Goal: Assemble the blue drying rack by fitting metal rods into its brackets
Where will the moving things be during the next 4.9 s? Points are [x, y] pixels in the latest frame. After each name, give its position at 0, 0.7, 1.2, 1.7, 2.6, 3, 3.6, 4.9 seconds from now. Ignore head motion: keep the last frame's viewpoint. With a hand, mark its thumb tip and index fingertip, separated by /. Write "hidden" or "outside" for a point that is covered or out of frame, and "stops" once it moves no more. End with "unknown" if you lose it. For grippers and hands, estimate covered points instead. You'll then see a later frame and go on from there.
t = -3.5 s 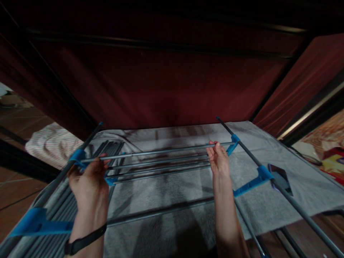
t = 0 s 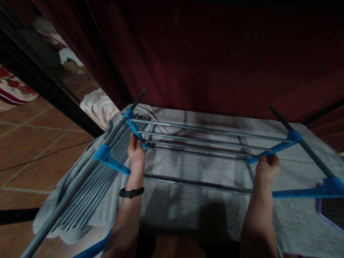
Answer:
drying rack frame with blue brackets: [198, 168] [196, 163] [198, 160] [197, 156] [198, 156] [198, 154] [197, 154] [195, 156]
left hand: [141, 140]/[135, 131] [146, 144]/[141, 131] [148, 139]/[140, 127] [154, 138]/[144, 125] [155, 140]/[144, 127] [154, 140]/[144, 127] [154, 142]/[148, 130] [172, 139]/[177, 134]

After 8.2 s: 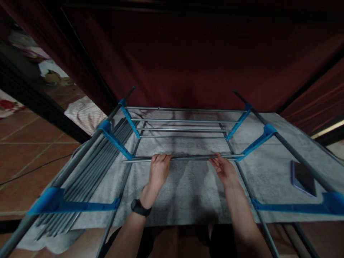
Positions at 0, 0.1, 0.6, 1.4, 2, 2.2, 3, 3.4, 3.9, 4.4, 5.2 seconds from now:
thin grey metal rod: [184, 159] [185, 159] [186, 163] [184, 162] [181, 161] [181, 161] [191, 164] [195, 162] stops
left hand: [169, 161]/[173, 159] [172, 161]/[175, 158] [170, 159]/[171, 163] [148, 161]/[147, 160] [149, 161]/[153, 160] [149, 160]/[154, 161] [140, 162]/[143, 161] [144, 160]/[145, 159] [153, 158]/[156, 158] [168, 159]/[167, 160] [191, 166]/[192, 167]
right hand: [216, 155]/[218, 157] [216, 155]/[219, 157] [218, 159]/[220, 159] [232, 161]/[233, 159] [229, 157]/[229, 160] [229, 157]/[229, 160] [251, 165]/[252, 164] [237, 163]/[238, 160] [236, 161]/[235, 160] [221, 161]/[223, 160] [215, 160]/[216, 161]

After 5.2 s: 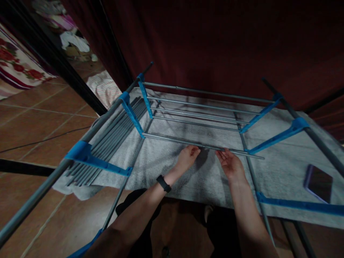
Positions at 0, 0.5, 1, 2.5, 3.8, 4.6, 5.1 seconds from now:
thin grey metal rod: [202, 147] [202, 149] [204, 151] [203, 150] [189, 149] [192, 147] [206, 148]
left hand: [200, 151]/[200, 152] [198, 155]/[205, 149] [196, 155]/[203, 149] [190, 151]/[195, 147] [193, 152]/[196, 149] [187, 149]/[191, 147] [178, 142]/[181, 141]
right hand: [225, 150]/[226, 150] [229, 151]/[230, 150] [243, 155]/[244, 152] [262, 161]/[263, 158] [255, 155]/[256, 153] [235, 151]/[237, 150] [254, 157]/[256, 156]

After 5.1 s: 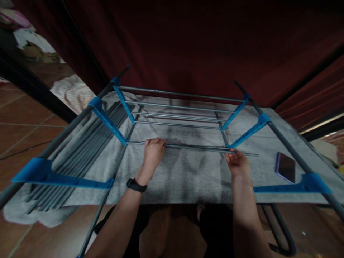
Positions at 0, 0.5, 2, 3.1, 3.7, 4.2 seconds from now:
thin grey metal rod: [191, 148] [195, 148] [197, 145] [189, 145] [183, 142] [176, 141]
left hand: [163, 146]/[166, 144] [162, 145]/[166, 143] [148, 138]/[144, 134] [135, 131]/[136, 137] [162, 135]/[159, 135] [169, 137]/[166, 135]
right hand: [234, 152]/[236, 150] [219, 150]/[220, 147] [218, 148]/[220, 146] [234, 154]/[235, 150] [227, 151]/[229, 150] [227, 155]/[234, 152]

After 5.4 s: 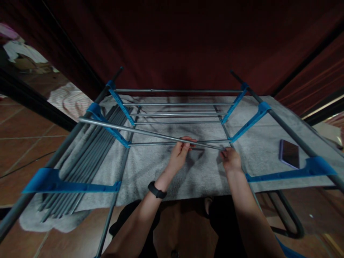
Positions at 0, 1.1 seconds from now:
thin grey metal rod: [169, 138] [208, 120]
left hand: [190, 143]/[192, 140] [176, 140]/[176, 136]
right hand: [226, 149]/[229, 148] [199, 145]/[198, 144]

